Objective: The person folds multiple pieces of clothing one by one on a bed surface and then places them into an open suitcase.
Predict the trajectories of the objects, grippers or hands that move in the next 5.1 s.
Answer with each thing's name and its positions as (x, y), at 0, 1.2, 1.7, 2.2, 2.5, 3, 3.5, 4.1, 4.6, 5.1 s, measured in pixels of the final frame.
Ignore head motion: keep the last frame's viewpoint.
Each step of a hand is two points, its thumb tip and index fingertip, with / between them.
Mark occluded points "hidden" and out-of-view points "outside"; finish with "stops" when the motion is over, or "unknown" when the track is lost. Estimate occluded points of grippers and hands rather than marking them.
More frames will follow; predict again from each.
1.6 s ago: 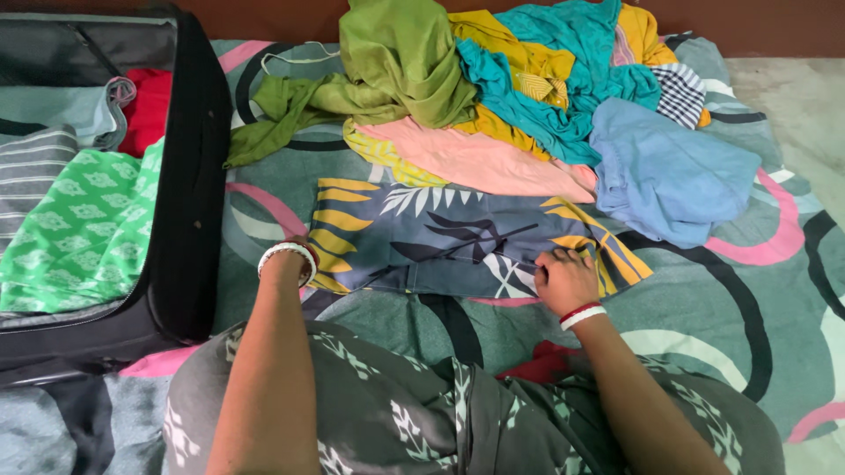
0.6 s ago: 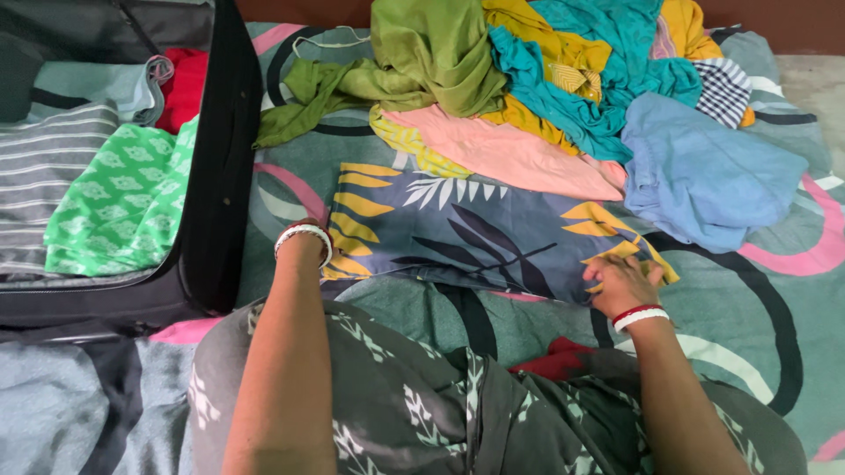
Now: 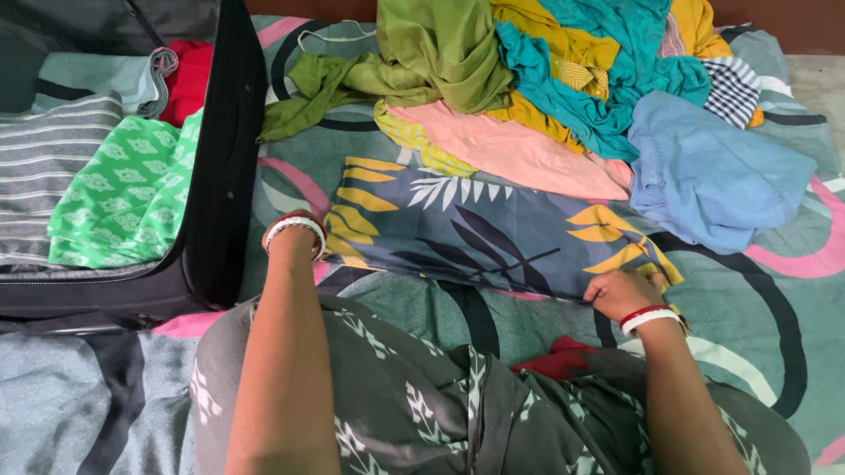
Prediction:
grey-blue leaf-print cloth: (491, 235) (484, 233) (499, 235) (540, 240) (548, 244) (553, 252) (533, 256) stops
left hand: (318, 218)/(310, 229) (322, 212)/(316, 211) (334, 199)/(317, 189) (470, 223)/(477, 191) (508, 257)/(515, 220) (464, 226)/(422, 224) (442, 228)/(399, 234) (434, 239)/(391, 234) (421, 247)/(380, 248) (416, 269)/(390, 265)
right hand: (600, 304)/(591, 302) (662, 247)/(665, 250) (688, 221)/(710, 231) (589, 235)/(620, 211) (523, 211)/(510, 231) (512, 228)/(527, 227) (497, 240)/(514, 224) (497, 232)/(522, 214) (480, 234)/(504, 207) (490, 198)/(502, 189)

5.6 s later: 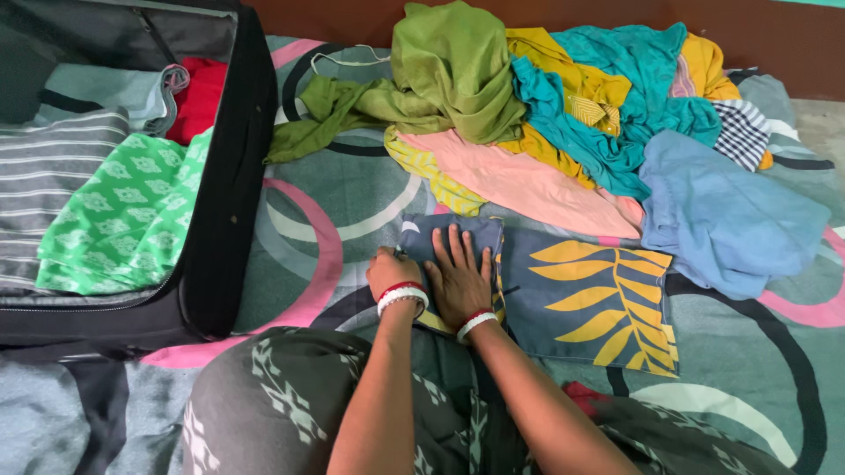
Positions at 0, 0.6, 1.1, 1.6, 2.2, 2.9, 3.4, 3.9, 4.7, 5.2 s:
grey-blue leaf-print cloth: (531, 289) (530, 288) (513, 284) (517, 285) (559, 281) (568, 290) (580, 290) (555, 260) (484, 302) (484, 301)
left hand: (402, 255)/(394, 252) (414, 262)/(393, 262) (406, 255)/(368, 252) (406, 266)/(371, 257) (521, 294)/(505, 257) (503, 292)/(480, 279) (531, 315)/(508, 296) (501, 288)/(478, 256) (430, 241)/(440, 234) (442, 246)/(431, 248)
right hand: (428, 266)/(439, 230) (456, 253)/(477, 225) (460, 282)/(470, 242) (463, 332)/(473, 289) (527, 268)/(510, 273) (614, 291)/(621, 296) (633, 298)/(650, 298) (598, 269)/(597, 255) (534, 292)/(541, 275) (535, 291)/(541, 273)

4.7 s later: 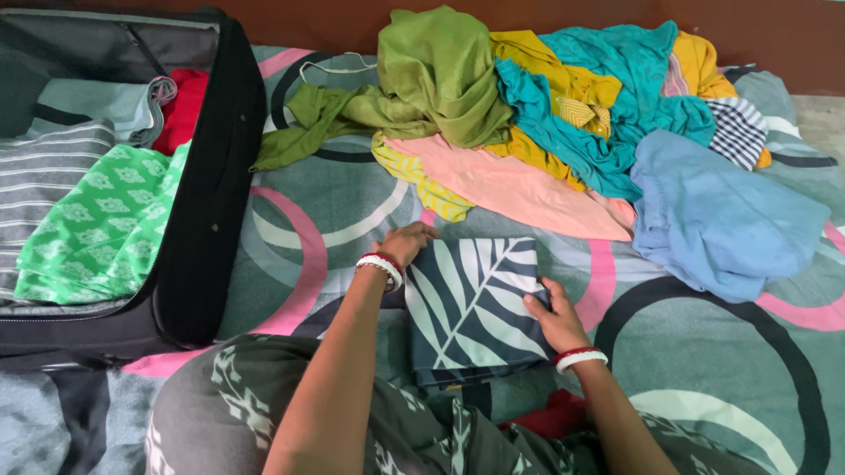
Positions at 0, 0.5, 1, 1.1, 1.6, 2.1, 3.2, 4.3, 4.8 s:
grey-blue leaf-print cloth: (478, 307) (479, 305) (480, 305) (480, 307) (484, 284) stops
left hand: (423, 246)/(434, 239) (435, 251)/(425, 253) (434, 247)/(407, 229) (433, 251)/(407, 254) (438, 218)/(414, 205) (502, 277)/(485, 237) (477, 249)/(451, 217) (483, 312)/(464, 274) (484, 310)/(465, 272)
right hand: (528, 297)/(536, 279) (529, 295)/(537, 277) (533, 290)/(533, 277) (538, 281)/(531, 286) (543, 273)/(543, 269) (535, 283)/(558, 251) (500, 257)/(517, 230) (499, 305)/(517, 274) (498, 302)/(516, 270)

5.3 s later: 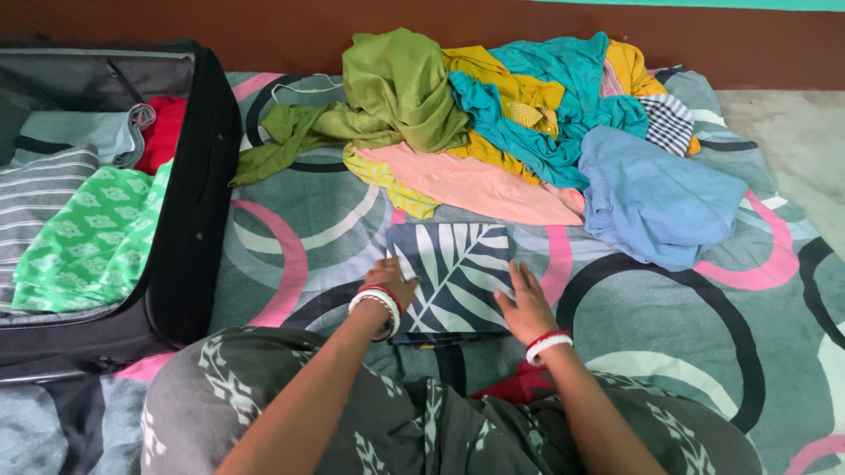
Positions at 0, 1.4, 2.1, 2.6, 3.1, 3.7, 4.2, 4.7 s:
grey-blue leaf-print cloth: (450, 281) (456, 280) (438, 272) (448, 269) (467, 260) (427, 221) (169, 101) (100, 134)
left hand: (418, 281)/(394, 262) (414, 274)/(404, 281) (448, 264)/(429, 266) (448, 304)/(433, 277) (449, 327)/(450, 265) (437, 306)/(423, 243) (212, 194)/(97, 140) (204, 215)/(143, 227)
right hand: (497, 293)/(513, 261) (495, 280)/(494, 285) (444, 310)/(458, 280) (464, 273)/(476, 262) (501, 235)/(498, 240) (456, 221)/(455, 209) (230, 90)/(230, 85) (220, 103)/(217, 89)

